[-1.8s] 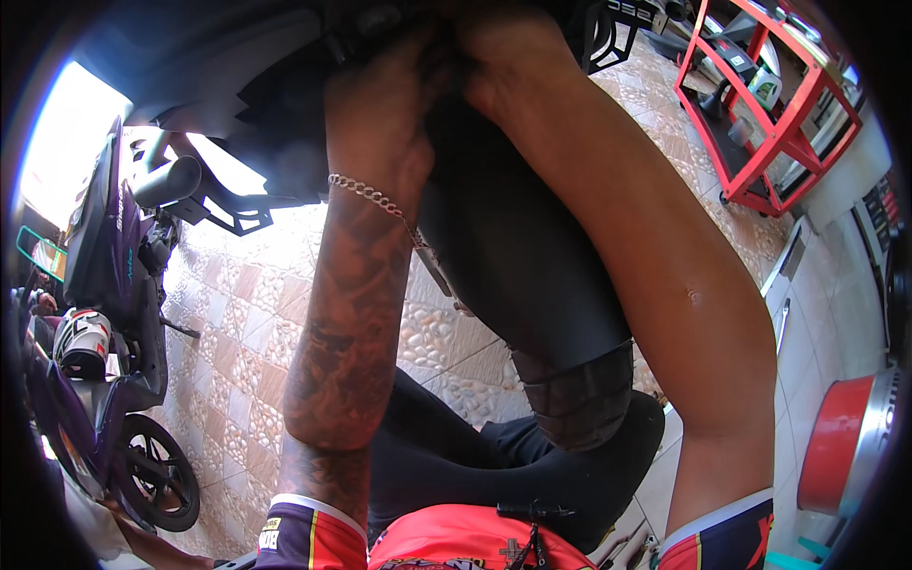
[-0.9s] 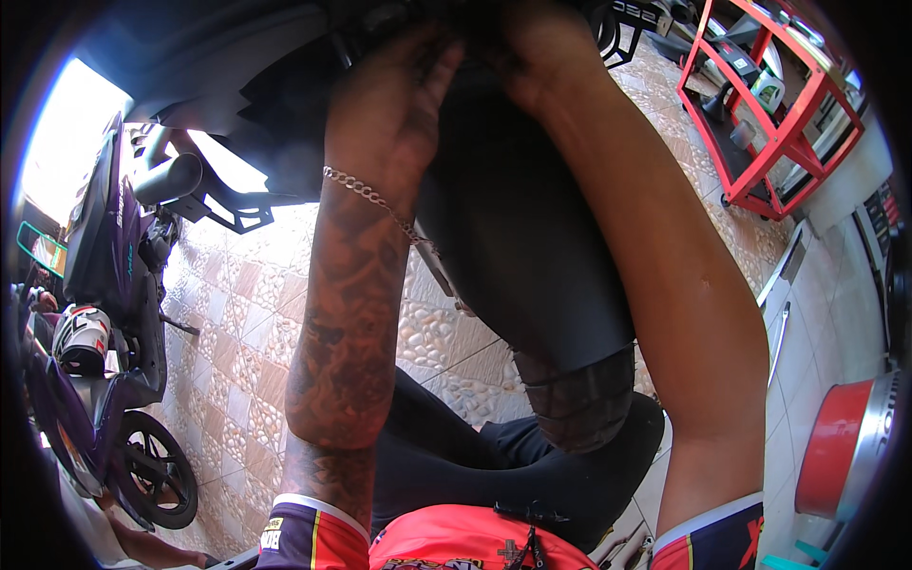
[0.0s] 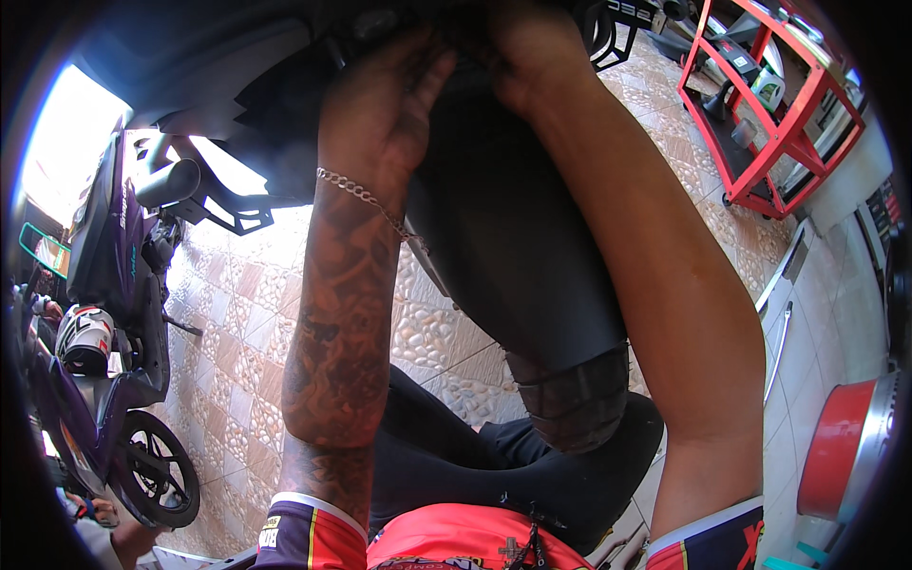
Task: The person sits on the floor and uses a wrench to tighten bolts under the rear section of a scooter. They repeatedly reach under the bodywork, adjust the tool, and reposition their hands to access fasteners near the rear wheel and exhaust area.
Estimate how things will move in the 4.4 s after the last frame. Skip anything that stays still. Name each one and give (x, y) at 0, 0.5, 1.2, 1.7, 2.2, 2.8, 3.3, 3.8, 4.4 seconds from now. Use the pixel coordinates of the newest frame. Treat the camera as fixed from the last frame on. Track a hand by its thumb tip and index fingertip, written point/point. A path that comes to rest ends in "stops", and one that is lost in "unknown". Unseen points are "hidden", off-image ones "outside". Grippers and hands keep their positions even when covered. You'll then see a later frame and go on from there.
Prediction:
left hand: (419, 28)/(416, 21) (415, 32)/(412, 24) (424, 35)/(416, 31) (422, 42)/(412, 34) (409, 48)/(397, 38) (428, 70)/(426, 46) (419, 51)/(412, 36) (413, 55)/(402, 36) (423, 49)/(400, 31)
right hand: (480, 0)/(462, 5) (495, 53)/(481, 25) (493, 44)/(480, 31) (481, 58)/(479, 37) outside/(450, 6) (438, 0)/(439, 7) outside/(438, 4) outside outside

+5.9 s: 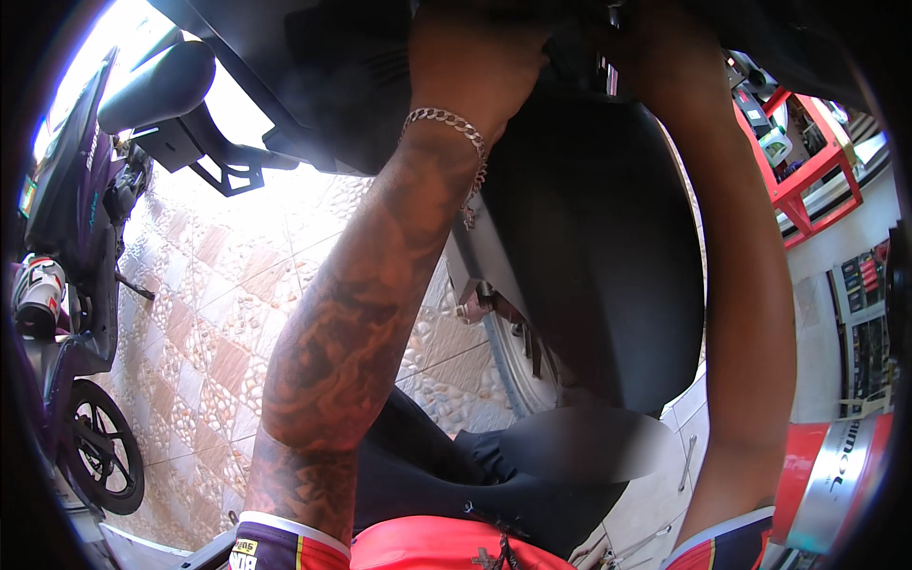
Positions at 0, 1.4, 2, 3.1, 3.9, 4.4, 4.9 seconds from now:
left hand: (533, 46)/(543, 23) (523, 44)/(543, 26) (537, 23)/(525, 9) (505, 15)/(496, 1) (501, 10)/outside (501, 15)/outside (500, 17)/outside

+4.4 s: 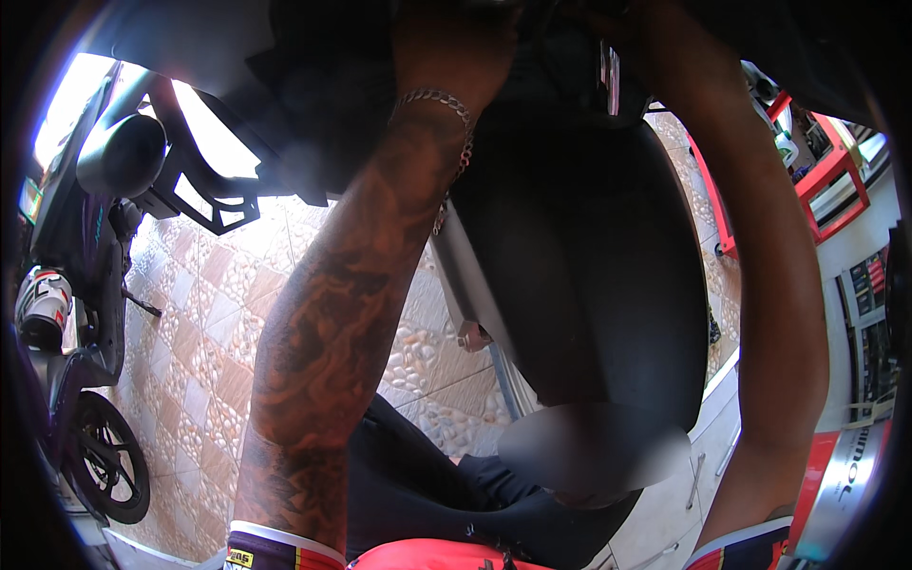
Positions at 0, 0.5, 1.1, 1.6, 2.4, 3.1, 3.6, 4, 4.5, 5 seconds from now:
twin-lens auxiliary light with black bracket: hidden (523, 2) (526, 1) (543, 4) (536, 8) outside outside outside outside outside
left hand: (494, 32)/(491, 3) (493, 34)/(491, 8) (488, 41)/(485, 14) (490, 42)/(485, 36) (501, 18)/(499, 24) (485, 38)/(466, 26) (472, 30)/(477, 25) (478, 17)/(472, 2) (475, 24)/(469, 10) (491, 36)/(485, 30)
right hand: (590, 10)/outside (592, 11)/outside (592, 13)/outside (581, 71)/(578, 50) outside (519, 19)/(493, 22) (490, 18)/(469, 32) (487, 12)/(461, 25) (469, 6)/(449, 19) (494, 25)/(485, 15)

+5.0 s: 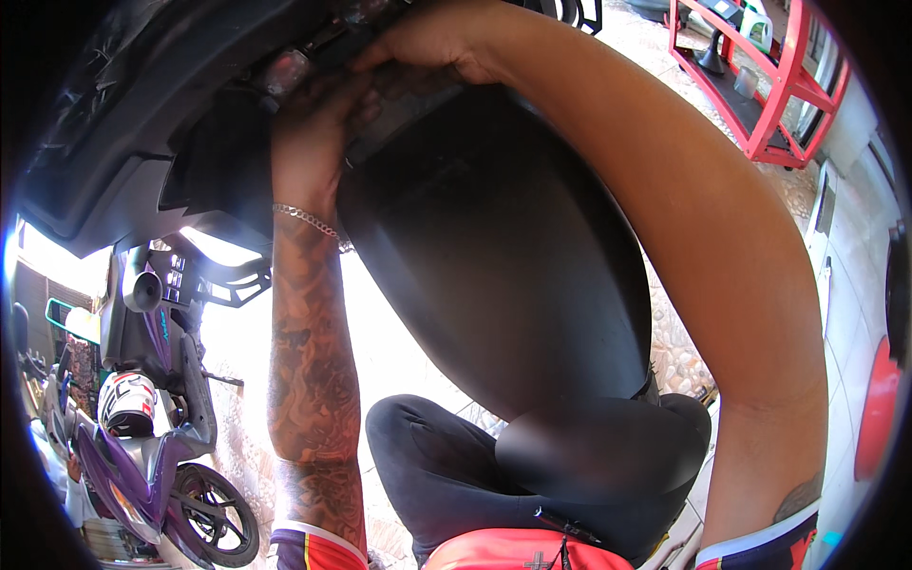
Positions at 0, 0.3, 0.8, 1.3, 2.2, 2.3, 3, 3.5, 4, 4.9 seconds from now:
left hand: (358, 79)/(357, 73) (347, 77)/(353, 73) (348, 84)/(351, 78) (351, 81)/(353, 75) (360, 81)/(362, 73) (359, 78)/(364, 71) (354, 67)/(368, 57) (329, 65)/(353, 53) (316, 78)/(344, 60) (321, 76)/(344, 60)
right hand: (353, 70)/(358, 57) (337, 52)/(341, 29) (338, 11)/(339, 25) outside/(343, 20) (396, 42)/(402, 28) (413, 75)/(412, 58) (401, 62)/(400, 70) (339, 40)/(329, 49) (340, 43)/(326, 48) (331, 42)/(319, 44)

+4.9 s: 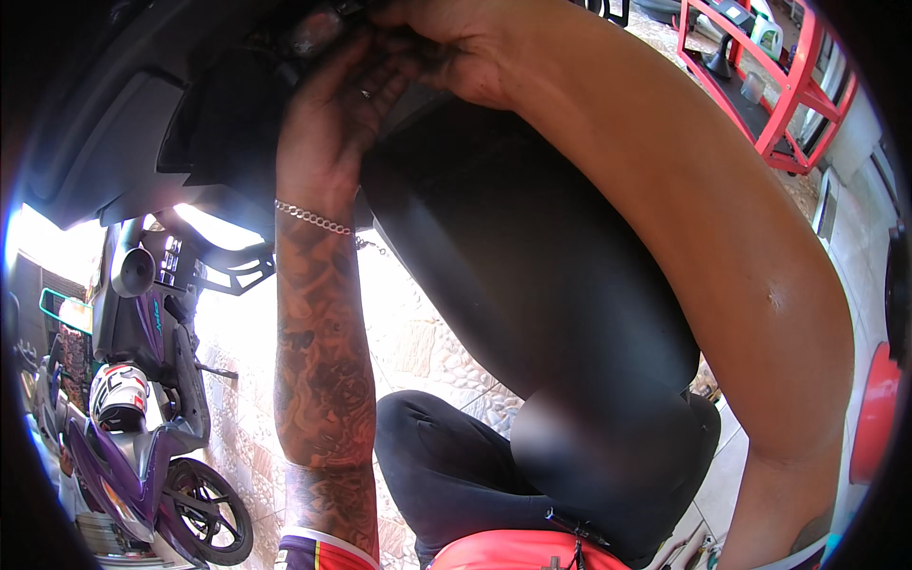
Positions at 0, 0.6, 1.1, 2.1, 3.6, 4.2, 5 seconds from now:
left hand: (347, 44)/(371, 31) (328, 41)/(361, 23) (324, 31)/(355, 24) (333, 31)/(360, 21) (342, 32)/(365, 21) (347, 34)/(363, 21) (352, 33)/(365, 21)
right hand: (364, 7)/(348, 9) (361, 1)/(347, 5) (358, 4)/(345, 6) (364, 7)/(345, 4) (400, 3)/outside outside outside

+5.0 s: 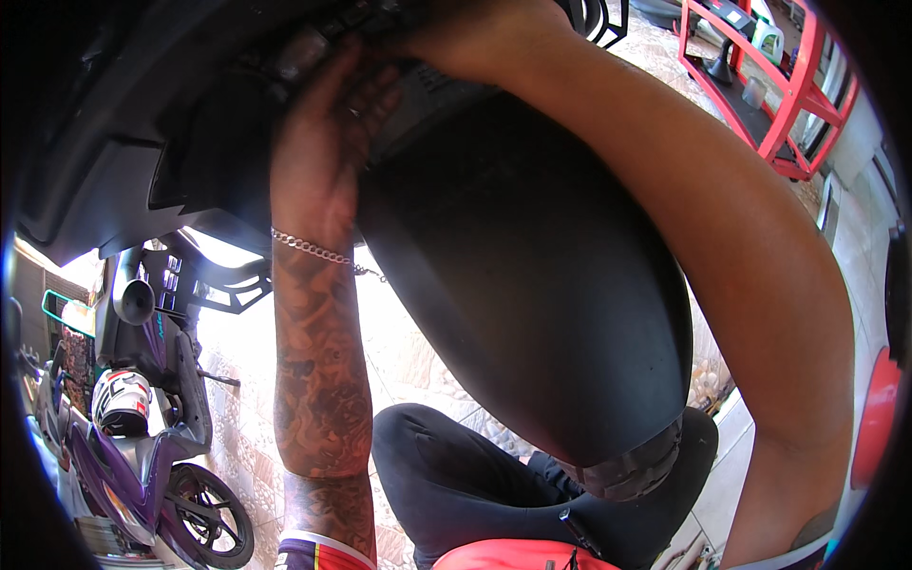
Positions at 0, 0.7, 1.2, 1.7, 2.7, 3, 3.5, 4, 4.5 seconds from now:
twin-lens auxiliary light with black bracket: (342, 28) (339, 27) (317, 37) (315, 38) (316, 38) (321, 40) (326, 37) (333, 33) (335, 32)
left hand: (341, 54)/(356, 40) (344, 55)/(353, 46) (327, 56)/(339, 47) (333, 52)/(348, 46) (356, 54)/(355, 40) (360, 53)/(358, 39) (358, 53)/(362, 47) stops
right hand: (380, 5)/outside (421, 40)/(436, 21) (376, 67)/(425, 30) outside/(340, 17) (355, 22)/(348, 11) (353, 13)/(355, 4) outside/(363, 4) outside/(376, 1) outside

